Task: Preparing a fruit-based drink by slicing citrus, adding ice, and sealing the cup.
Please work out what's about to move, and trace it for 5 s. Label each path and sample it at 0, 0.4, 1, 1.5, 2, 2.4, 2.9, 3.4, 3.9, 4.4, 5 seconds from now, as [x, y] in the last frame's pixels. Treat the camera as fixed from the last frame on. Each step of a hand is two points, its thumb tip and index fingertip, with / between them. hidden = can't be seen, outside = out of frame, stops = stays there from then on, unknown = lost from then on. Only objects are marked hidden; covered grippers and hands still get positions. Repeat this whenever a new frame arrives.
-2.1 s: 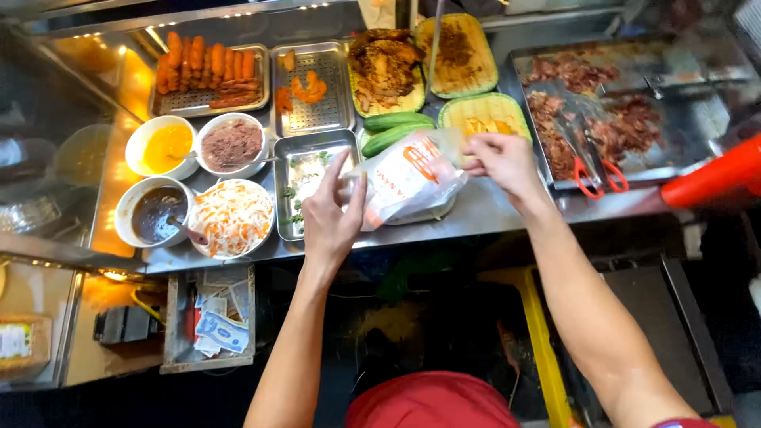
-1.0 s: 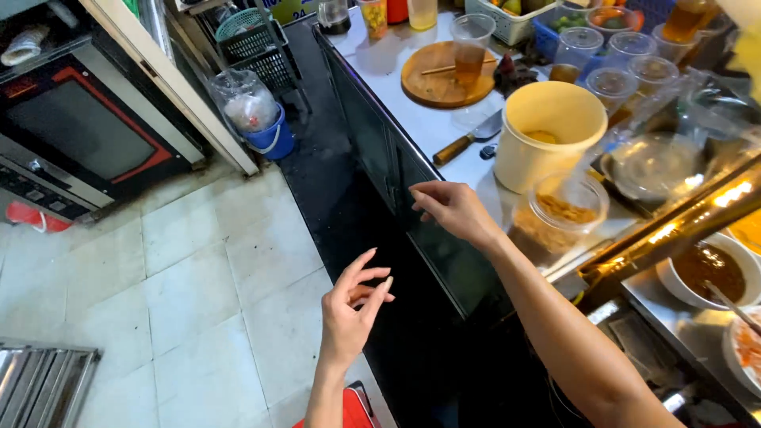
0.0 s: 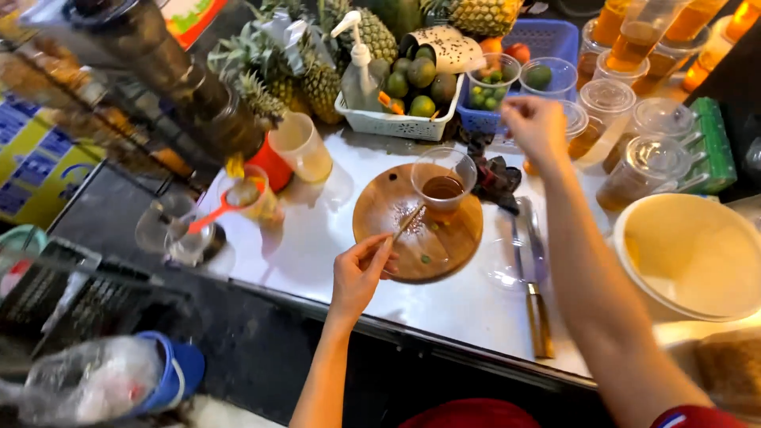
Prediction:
large knife with wooden handle: [531, 273] [531, 273] [531, 273] [531, 273] [531, 273] [531, 273] [531, 273] [531, 273] [533, 262] [468, 225] [300, 228]
small green citrus fruit: hidden hidden hidden [462, 91] [467, 97] [475, 95] [421, 113] [390, 166] [360, 219] [343, 213] [304, 210]
small green citrus fruit: hidden hidden hidden hidden hidden [484, 92] [428, 110] [383, 180] [339, 248] [327, 246] [297, 248]
left hand: [388, 247]/[392, 236] [397, 151]/[403, 146] [475, 71]/[482, 88] [472, 74]/[483, 87] [479, 76]/[491, 91] [490, 72]/[499, 87] [438, 85]/[453, 92] [403, 162]/[418, 159] [354, 224]/[364, 214] [338, 221]/[345, 210] [300, 223]/[306, 211]
right hand: [505, 107]/[503, 102] [506, 63]/[507, 60] [503, 76]/[501, 67] [546, 103]/[528, 105] [538, 77]/[546, 74] [542, 91]/[539, 92] [524, 96]/[532, 89] [409, 170]/[403, 154] [529, 322]/[562, 276] [455, 265]/[483, 235] [325, 273]/[331, 249]

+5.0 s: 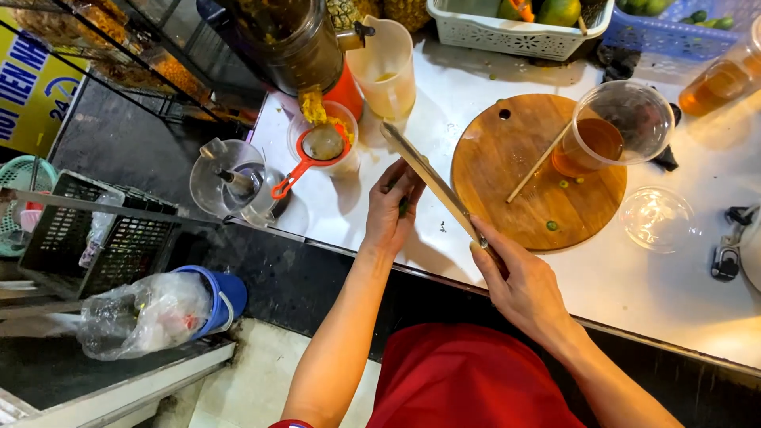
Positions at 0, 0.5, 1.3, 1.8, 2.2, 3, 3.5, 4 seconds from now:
large knife with wooden handle: [438, 190] [437, 190] [472, 185] [478, 178] [467, 182] [447, 187] [444, 183] [447, 189]
small green citrus fruit: [422, 160] [417, 159] [417, 198] hidden hidden [422, 200] stops
small green citrus fruit: [403, 207] [402, 204] [398, 204] [414, 180] [427, 160] [419, 146] stops
left hand: [408, 175]/[411, 159] [404, 171]/[407, 157] [425, 202]/[421, 194] [426, 171]/[430, 172] [417, 167]/[424, 150] [405, 161]/[406, 145] [405, 165]/[407, 147] [400, 160]/[402, 146]
right hand: [477, 252]/[478, 218] [477, 255]/[476, 220] [495, 234]/[493, 211] [504, 234]/[501, 208] [496, 236]/[494, 205] [488, 248]/[486, 215] stops

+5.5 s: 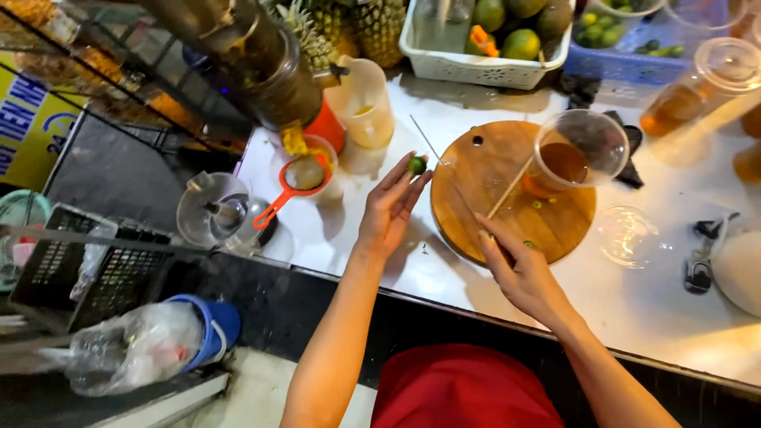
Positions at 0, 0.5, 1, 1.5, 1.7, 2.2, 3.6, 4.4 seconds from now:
large knife with wooden handle: [458, 188] [432, 192] [431, 197] [430, 197] [424, 189] [419, 183] [422, 188] [422, 188]
small orange strainer: [302, 176] [302, 176] [302, 176] [302, 176] [302, 176] [302, 176] [316, 166] [567, 148]
small green citrus fruit: [416, 165] [409, 162] [404, 163] [403, 164] [408, 169] [383, 188] [478, 201] [582, 135]
left hand: [404, 177]/[412, 154] [395, 176]/[396, 157] [391, 175]/[395, 160] [390, 176]/[393, 159] [396, 179]/[398, 163] [368, 196]/[374, 179] [300, 186]/[286, 214] [540, 152]/[526, 184]
right hand: [485, 246]/[478, 217] [471, 249]/[468, 218] [470, 255]/[466, 224] [470, 257]/[465, 225] [464, 248]/[460, 217] [443, 220]/[448, 194] [479, 213]/[475, 188] [580, 149]/[585, 132]

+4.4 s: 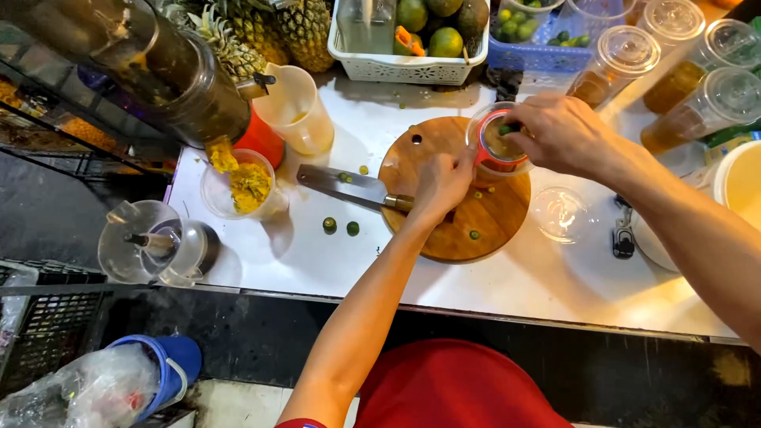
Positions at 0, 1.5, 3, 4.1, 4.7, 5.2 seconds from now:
small orange strainer: [499, 140] [498, 134] [503, 131] [500, 134] [503, 118] [533, 100]
small green citrus fruit: [353, 228] [353, 228] [515, 135] hidden hidden hidden
small green citrus fruit: [329, 225] [329, 225] [329, 225] [329, 225] [329, 225] [338, 199]
left hand: [474, 146]/[466, 178] [469, 144]/[465, 184] [474, 137]/[468, 174] [474, 143]/[469, 176] [466, 124]/[465, 161] [429, 125]/[429, 148]
right hand: [509, 141]/[512, 124] [530, 149]/[553, 156] [520, 140]/[524, 122] [507, 121]/[524, 129] [543, 110]/[553, 140] [349, 204]/[339, 195]

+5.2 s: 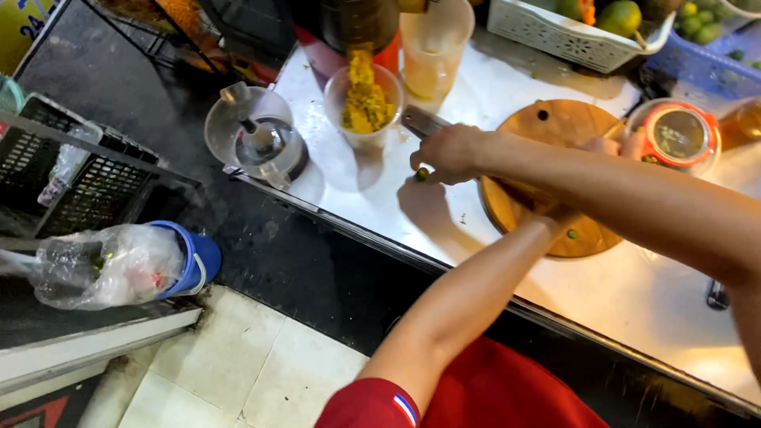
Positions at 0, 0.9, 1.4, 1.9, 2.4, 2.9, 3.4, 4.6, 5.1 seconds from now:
open clear plastic cup of tea: [669, 143] [669, 143] [669, 143] [669, 143] [669, 143] [669, 143] [669, 143] [715, 198] [638, 229]
small orange strainer: [674, 134] [646, 156] [636, 160] [639, 165] [635, 165] [637, 163] [650, 161] [607, 195] [351, 148]
small green citrus fruit: [422, 175] [676, 144] [667, 150] [659, 155] hidden hidden hidden hidden hidden
left hand: [541, 126]/[527, 150] [608, 157]/[589, 184] [605, 164]/[588, 193] [606, 166]/[585, 199] [607, 166]/[585, 195] [608, 166]/[584, 195] [608, 164]/[590, 199] [555, 191]/[527, 234] [333, 189]/[331, 168]
right hand: [429, 183]/[419, 170] [669, 157]/[671, 134] [643, 162]/[663, 154] [654, 164]/[669, 153] [645, 152]/[661, 165] [656, 159]/[671, 171] [714, 171]/[705, 186] [707, 204]/[691, 179] [667, 254]/[672, 217]

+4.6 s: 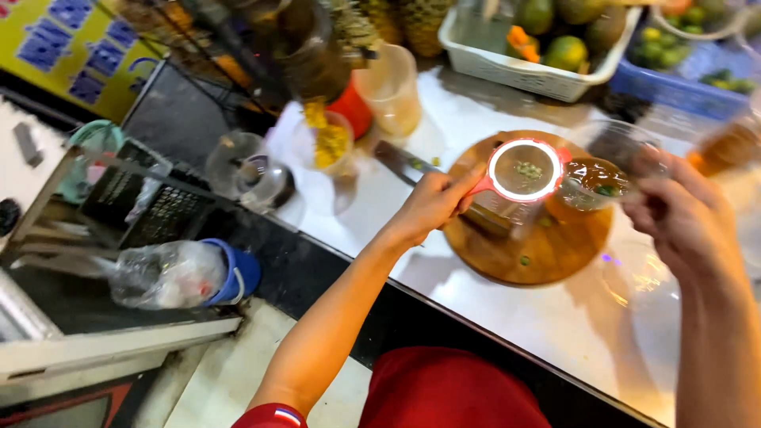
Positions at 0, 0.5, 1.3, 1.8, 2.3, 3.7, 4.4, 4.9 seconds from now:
open clear plastic cup of tea: [609, 166] [565, 196] outside outside outside outside outside outside
small orange strainer: [523, 171] [313, 141] hidden hidden hidden hidden hidden hidden
left hand: [475, 169]/[456, 210] [299, 175]/[298, 158] outside outside outside outside outside outside
right hand: [645, 181]/[633, 157] [599, 230]/[607, 194] outside outside outside outside outside outside

